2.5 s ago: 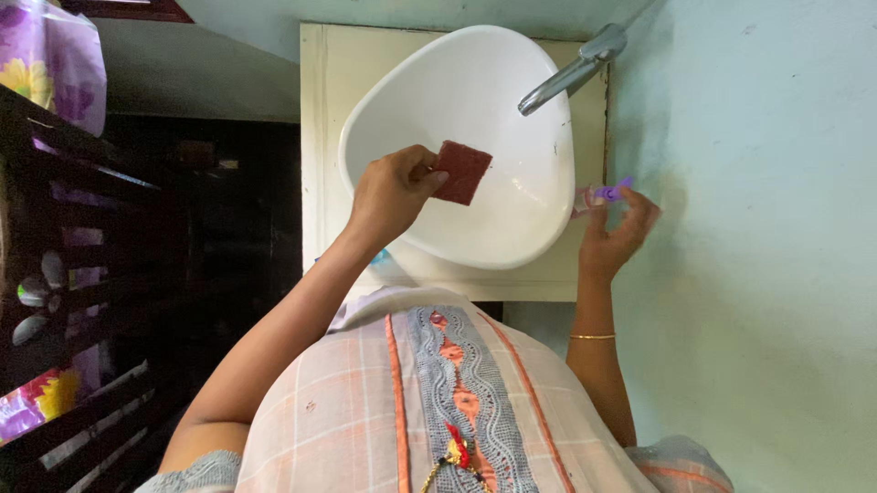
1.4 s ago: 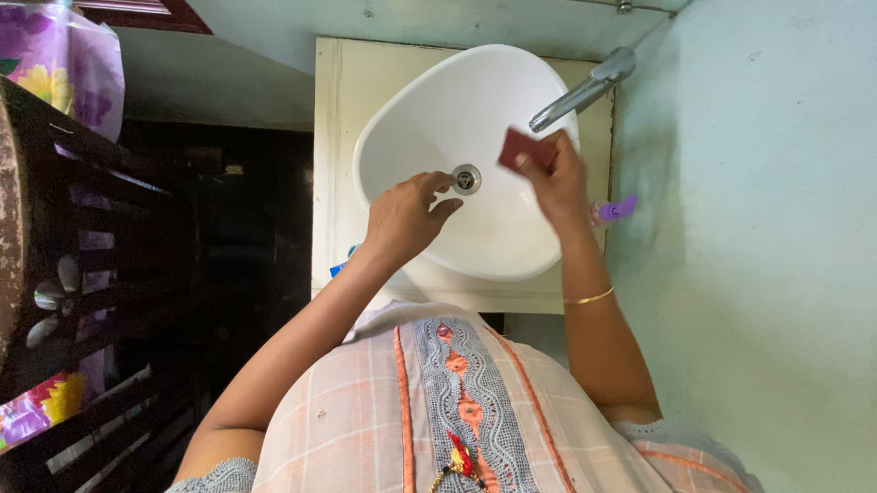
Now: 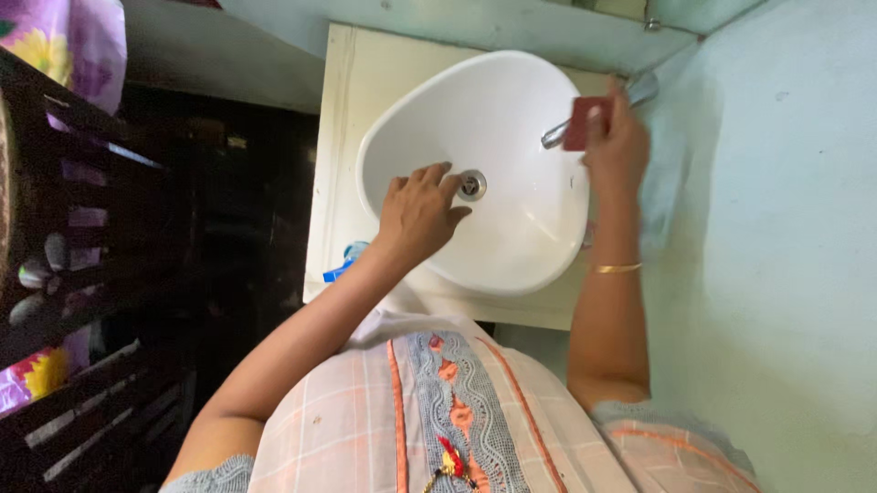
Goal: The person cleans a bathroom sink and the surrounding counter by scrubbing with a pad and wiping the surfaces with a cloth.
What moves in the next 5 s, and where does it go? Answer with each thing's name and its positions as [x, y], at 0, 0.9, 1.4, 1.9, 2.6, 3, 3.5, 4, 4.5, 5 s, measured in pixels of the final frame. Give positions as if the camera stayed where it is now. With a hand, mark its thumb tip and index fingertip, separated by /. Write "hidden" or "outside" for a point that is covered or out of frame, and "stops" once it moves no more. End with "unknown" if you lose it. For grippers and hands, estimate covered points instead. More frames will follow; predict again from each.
dark red scrub pad: [586, 123] [576, 145] [526, 170] [515, 132] [500, 212] [477, 217] [444, 225] [408, 233] [379, 166] [419, 153]
blue spray bottle: [349, 259] [349, 259] [349, 259] [349, 259] [349, 259] [349, 259] [349, 259] [368, 261] [321, 156] [351, 53]
left hand: [463, 211]/[457, 181] [575, 100]/[564, 109] [626, 97]/[613, 112] [632, 104]/[620, 115] [514, 166]/[512, 125] [420, 188]/[416, 155] [358, 271]/[347, 209] [380, 278]/[374, 241] [341, 167]/[322, 143] [367, 62]/[349, 34]
right hand: [588, 111]/[595, 97] [587, 127]/[584, 129] [533, 147]/[528, 143] [527, 133]/[520, 134] [481, 239]/[488, 200] [503, 263]/[510, 246] [451, 263]/[438, 245] [414, 255]/[407, 226] [375, 210]/[362, 161] [403, 191]/[410, 149]

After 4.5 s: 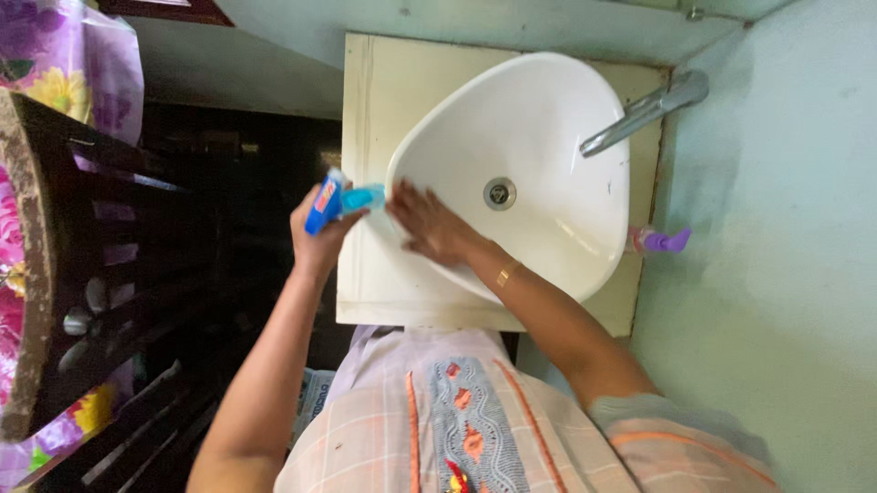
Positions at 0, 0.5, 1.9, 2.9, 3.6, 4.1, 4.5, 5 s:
dark red scrub pad: [404, 203] [441, 182] [424, 187] [444, 219] [492, 250] [541, 292] [538, 248] [534, 192]
blue spray bottle: [348, 201] [374, 89] [379, 81] stops
left hand: [368, 210]/[348, 187] [391, 99]/[372, 72] [357, 204]/[354, 194] [398, 198]/[376, 174] [429, 200]/[399, 165] [477, 241]/[472, 203] [471, 239]/[466, 208] [469, 235]/[465, 210]
right hand: [401, 247]/[386, 199] [426, 221]/[431, 177] [413, 218]/[418, 176] [433, 252]/[432, 213] [485, 278]/[478, 247] [532, 290]/[537, 273] [591, 164]/[617, 133] [612, 152]/[630, 139]

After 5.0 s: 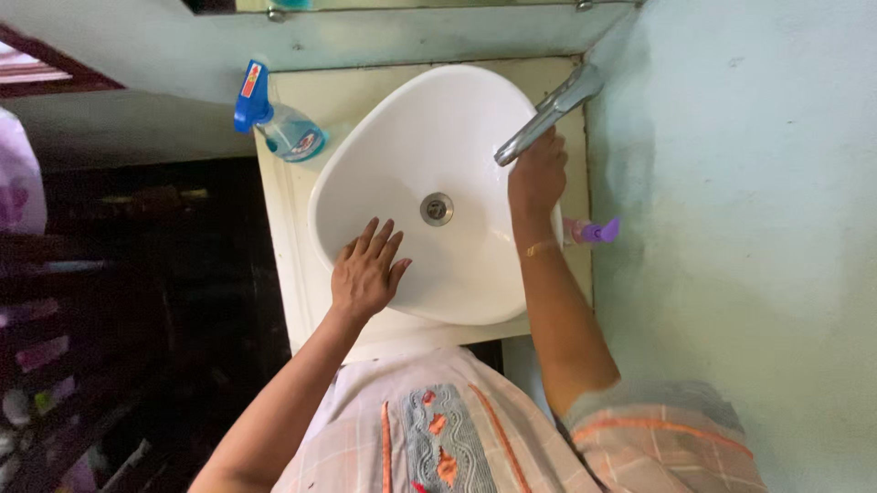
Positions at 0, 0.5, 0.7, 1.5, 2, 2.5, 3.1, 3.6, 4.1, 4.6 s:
dark red scrub pad: [467, 200] [450, 145] [503, 175] [416, 93] [477, 75] [439, 184] [446, 161] [441, 168] [502, 239] hidden
left hand: [407, 263]/[398, 238] [407, 265]/[396, 244] [406, 261]/[396, 242] [408, 257]/[400, 225] [409, 259]/[403, 228] [407, 261]/[402, 232] [405, 263]/[403, 237] [403, 262]/[401, 236] [390, 270]/[387, 239] [321, 280]/[310, 247]
right hand: [531, 147]/[546, 131] [447, 153]/[455, 124] [490, 176]/[504, 145] [403, 98]/[411, 69] [469, 77]/[488, 57] [439, 210]/[437, 196] [440, 183]/[440, 148] [437, 189]/[439, 151] [497, 256]/[488, 227] [354, 284]/[327, 253]

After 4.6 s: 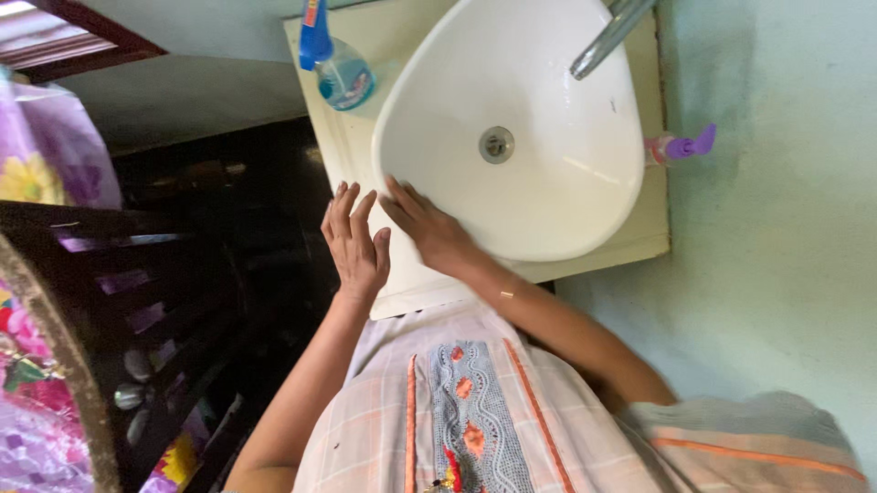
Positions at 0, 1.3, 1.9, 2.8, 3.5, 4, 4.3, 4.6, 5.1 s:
dark red scrub pad: hidden [493, 42] [466, 148] [517, 202] [517, 200] [511, 198] [512, 164] [456, 143] [457, 141]
left hand: [384, 224]/[369, 192] [380, 184]/[379, 207] [412, 174]/[399, 155] [484, 143]/[488, 144] [472, 148]/[467, 151] [401, 181]/[415, 165] [359, 220]/[369, 210] [361, 199]/[359, 180] [601, 64]/outside
right hand: [415, 229]/[386, 199] [480, 47]/[499, 2] [464, 179]/[464, 129] [509, 221]/[510, 183] [511, 221]/[509, 182] [505, 217]/[504, 180] [504, 178]/[509, 137] [447, 173]/[451, 129] [455, 181]/[444, 144]

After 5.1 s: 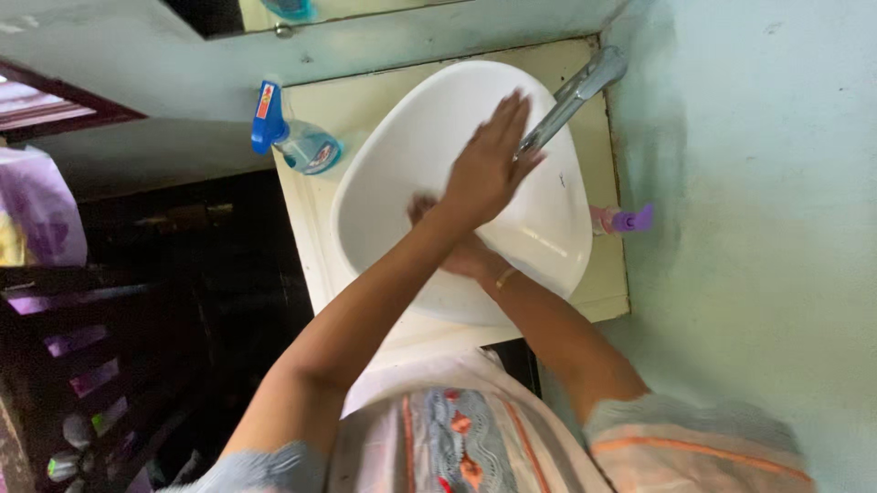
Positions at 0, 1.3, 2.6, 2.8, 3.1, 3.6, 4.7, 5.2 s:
dark red scrub pad: [419, 210] [439, 193] [414, 204] [484, 223] [540, 200] hidden [369, 214] [490, 107]
left hand: [538, 157]/[523, 102] [515, 175]/[522, 182] [437, 250]/[439, 235] [462, 193]/[477, 197] [515, 140]/[533, 140] [524, 158]/[530, 164] [428, 262]/[432, 240] [424, 258]/[431, 246]
right hand: [418, 247]/[408, 212] [456, 211]/[439, 191] [422, 225]/[410, 193] [487, 235]/[472, 217] [539, 231]/[530, 210] [407, 286]/[396, 267] [361, 202]/[354, 179] [484, 96]/[502, 70]

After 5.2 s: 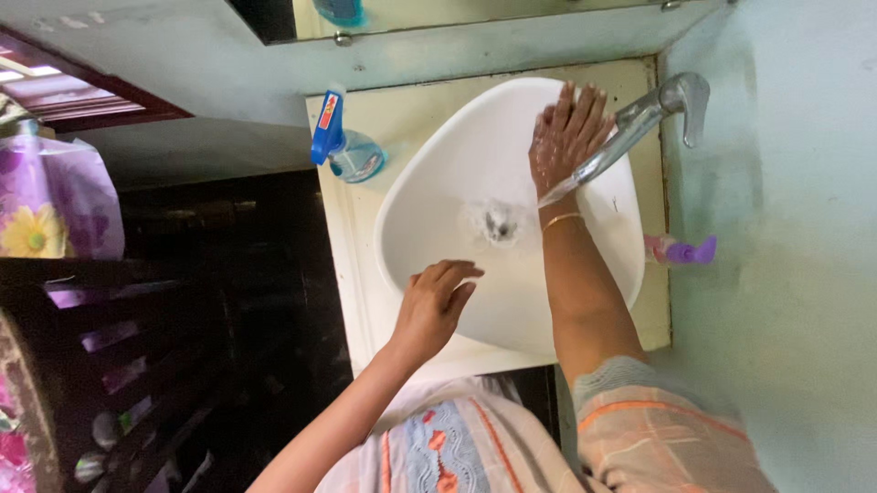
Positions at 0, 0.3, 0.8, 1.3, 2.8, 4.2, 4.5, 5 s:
dark red scrub pad: [545, 126] [496, 194] [526, 159] [560, 118] hidden [495, 185] [511, 213] [526, 223]
left hand: [471, 284]/[478, 272] [502, 239]/[510, 234] [583, 163]/[599, 154] [571, 192]/[568, 195] [439, 241]/[450, 231] [380, 260]/[387, 253] [374, 267]/[367, 249] [347, 276]/[348, 264]
right hand: [540, 114]/[563, 88] [481, 217]/[491, 178] [568, 165]/[567, 142] [549, 133]/[547, 108] [429, 324]/[423, 317] [489, 226]/[487, 189] [511, 240]/[504, 216] [520, 244]/[515, 226]

